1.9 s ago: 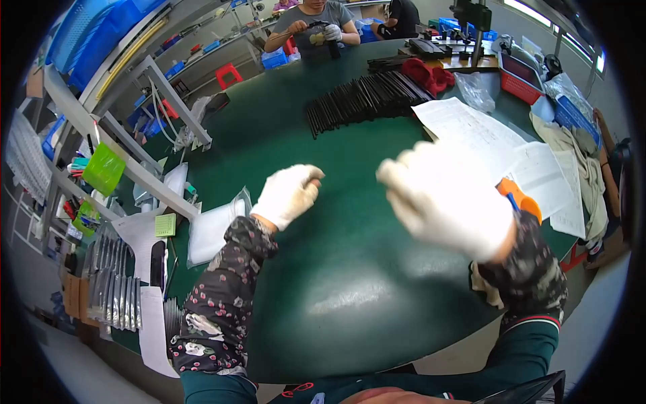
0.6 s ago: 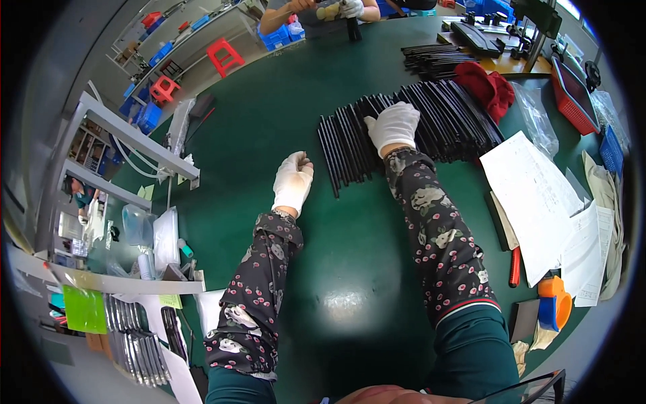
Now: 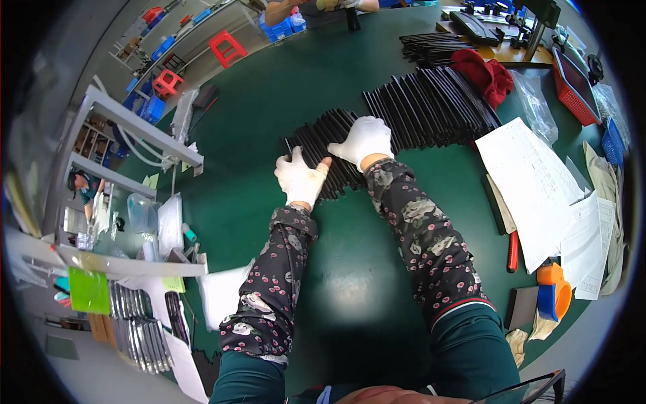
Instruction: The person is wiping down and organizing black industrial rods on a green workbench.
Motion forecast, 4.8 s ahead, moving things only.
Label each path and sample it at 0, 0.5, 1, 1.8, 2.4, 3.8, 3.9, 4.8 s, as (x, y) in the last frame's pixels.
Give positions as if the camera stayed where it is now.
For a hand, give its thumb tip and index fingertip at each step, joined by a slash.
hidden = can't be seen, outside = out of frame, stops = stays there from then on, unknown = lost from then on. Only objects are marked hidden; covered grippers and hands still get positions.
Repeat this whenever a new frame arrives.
batch of black rods: (327, 151) (350, 231) (390, 327) (407, 332) (421, 298) (416, 364) (413, 356) (398, 356)
left hand: (329, 160)/(296, 148) (353, 239)/(312, 223) (389, 330)/(354, 317) (428, 340)/(436, 312) unknown
right hand: (329, 150)/(360, 136) (357, 231)/(392, 210) (401, 332)/(432, 313) (434, 322)/(458, 290) (503, 273)/(506, 257) (434, 372)/(434, 360) (406, 380)/(395, 364) (417, 373)/(400, 348)

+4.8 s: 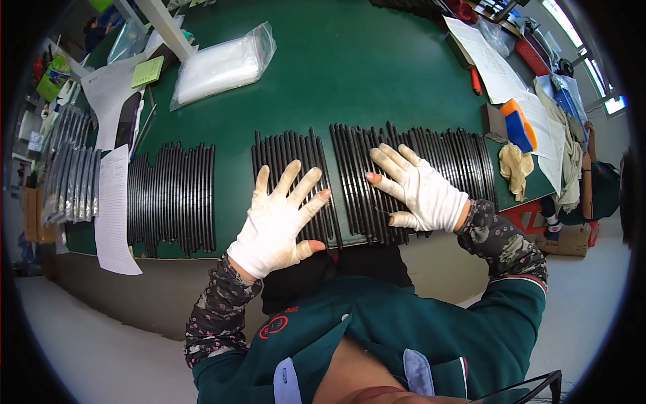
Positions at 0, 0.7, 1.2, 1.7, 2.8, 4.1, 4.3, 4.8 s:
batch of black rods: (363, 184) (384, 182) (383, 179) (379, 180) (368, 183) (358, 180) (358, 180) (353, 183)
left hand: (319, 247)/(328, 193) (314, 250)/(315, 192) (310, 244)/(312, 188) (310, 246)/(307, 190) (321, 242)/(317, 191) (305, 249)/(294, 181) (333, 275)/(350, 221) (353, 259)/(371, 217)
right hand: (386, 229)/(367, 173) (462, 184)/(463, 151) (480, 178)/(485, 146) (480, 176)/(487, 147) (395, 223)/(387, 169) (334, 228)/(304, 170) (336, 101)/(308, 97) (321, 107)/(292, 126)

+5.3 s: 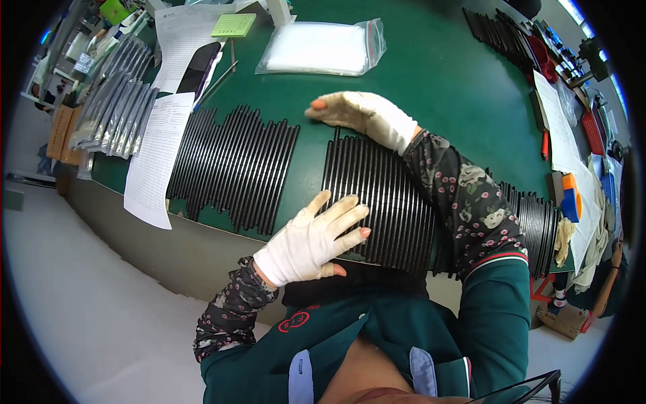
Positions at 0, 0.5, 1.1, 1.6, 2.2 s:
batch of black rods: (396, 202) (410, 205) (414, 191) stops
beige wiping cloth: (563, 240) (563, 240) (558, 229) (571, 234) (461, 162)
left hand: (337, 276)/(368, 230) (342, 264)/(375, 225) (334, 260)/(356, 213) (334, 260)/(356, 209) (343, 264)/(372, 229)
right hand: (342, 91)/(312, 103) (395, 104)/(364, 113) (565, 216)/(567, 214) (575, 238)/(574, 230) (470, 148)/(467, 135)

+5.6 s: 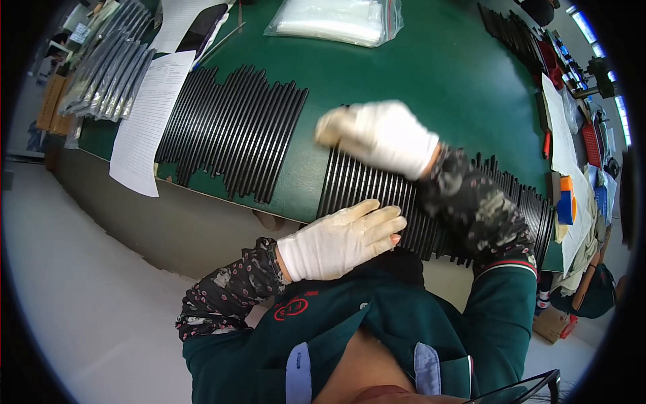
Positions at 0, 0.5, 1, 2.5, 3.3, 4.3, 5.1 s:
batch of black rods: (399, 197) (401, 180) (400, 181) (400, 181) (397, 182) (396, 181) (396, 200)
beige wiping cloth: (333, 129) (325, 176) (394, 95) (314, 180) (375, 82) (369, 101) (331, 156)
left hand: (361, 258)/(393, 237) (359, 258)/(388, 239) (352, 261)/(388, 232) (339, 261)/(371, 241) (338, 252)/(374, 232) (335, 254)/(373, 234) (330, 260)/(365, 232)
right hand: (340, 129)/(336, 123) (339, 188)/(335, 180) (390, 95)/(389, 83) (324, 191)/(323, 184) (374, 78)/(374, 65) (370, 105)/(369, 94) (331, 171)/(334, 159)

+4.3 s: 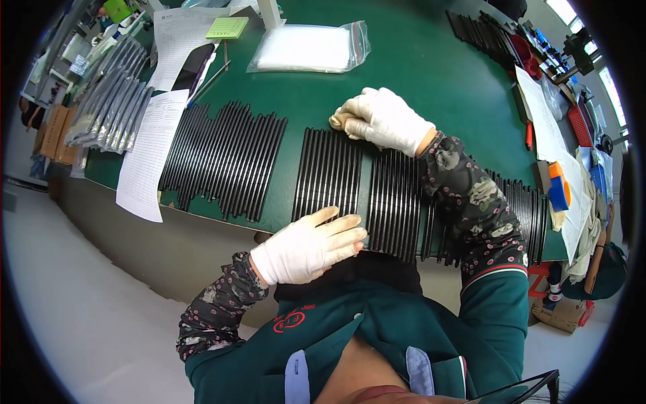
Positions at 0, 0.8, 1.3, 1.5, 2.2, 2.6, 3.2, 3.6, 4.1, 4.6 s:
batch of black rods: (389, 197) (382, 210) (378, 198) (384, 194) (394, 192) (375, 191) (358, 213) (366, 196) (398, 196) (375, 192)
beige wiping cloth: (345, 122) (313, 177) (321, 110) (364, 103) (429, 124) (425, 126) (334, 183) (351, 133) (448, 126) (395, 203)
left hand: (327, 268)/(360, 246) (322, 274)/(352, 245) (322, 269)/(351, 241) (320, 269)/(349, 242) (367, 265)/(396, 229) (355, 284)/(389, 248) (361, 285)/(394, 258) (362, 287)/(396, 258) (425, 281)/(458, 247) (391, 292)/(424, 266)
right hand: (346, 127)/(346, 116) (314, 190)/(316, 180) (316, 106)/(317, 103) (357, 99)/(359, 99) (426, 115)/(428, 112) (423, 126)/(423, 127) (338, 190)/(333, 186) (350, 141)/(348, 133) (445, 110)/(445, 107) (404, 221)/(395, 214)

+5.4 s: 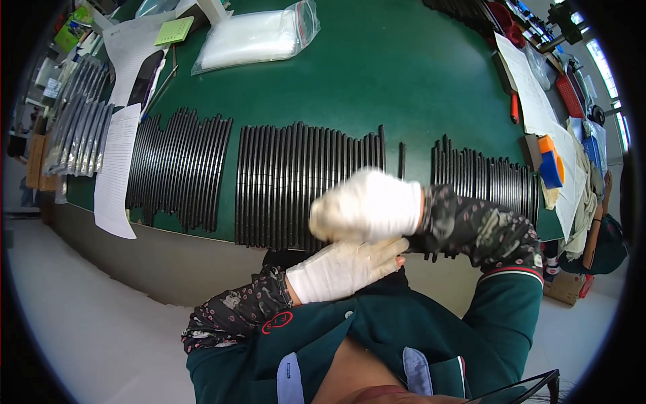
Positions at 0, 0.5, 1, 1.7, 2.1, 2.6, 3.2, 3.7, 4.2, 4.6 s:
batch of black rods: (338, 177) (351, 186) (346, 194) (350, 193) (366, 192) (393, 189) (362, 191) (359, 202) (355, 200) (370, 191)
beige wiping cloth: (327, 217) (361, 128) (353, 167) (347, 144) (470, 106) (426, 103) (394, 200) (368, 169) (352, 154) (432, 90)
left hand: (374, 275)/(397, 260) (381, 265)/(392, 255) (365, 278)/(398, 247) (364, 287)/(395, 247) (423, 289)/(461, 250) (416, 279)/(448, 247) (388, 289)/(422, 258) (386, 285)/(425, 259) (386, 283)/(422, 255) (396, 294)/(433, 258)
right hand: (335, 228)/(329, 221) (360, 133)/(358, 122) (352, 180)/(353, 171) (347, 151)/(352, 147) (462, 98)/(464, 96) (423, 102)/(421, 102) (400, 218)/(395, 209) (368, 177)/(366, 172) (351, 164)/(354, 161) (425, 80)/(426, 83)

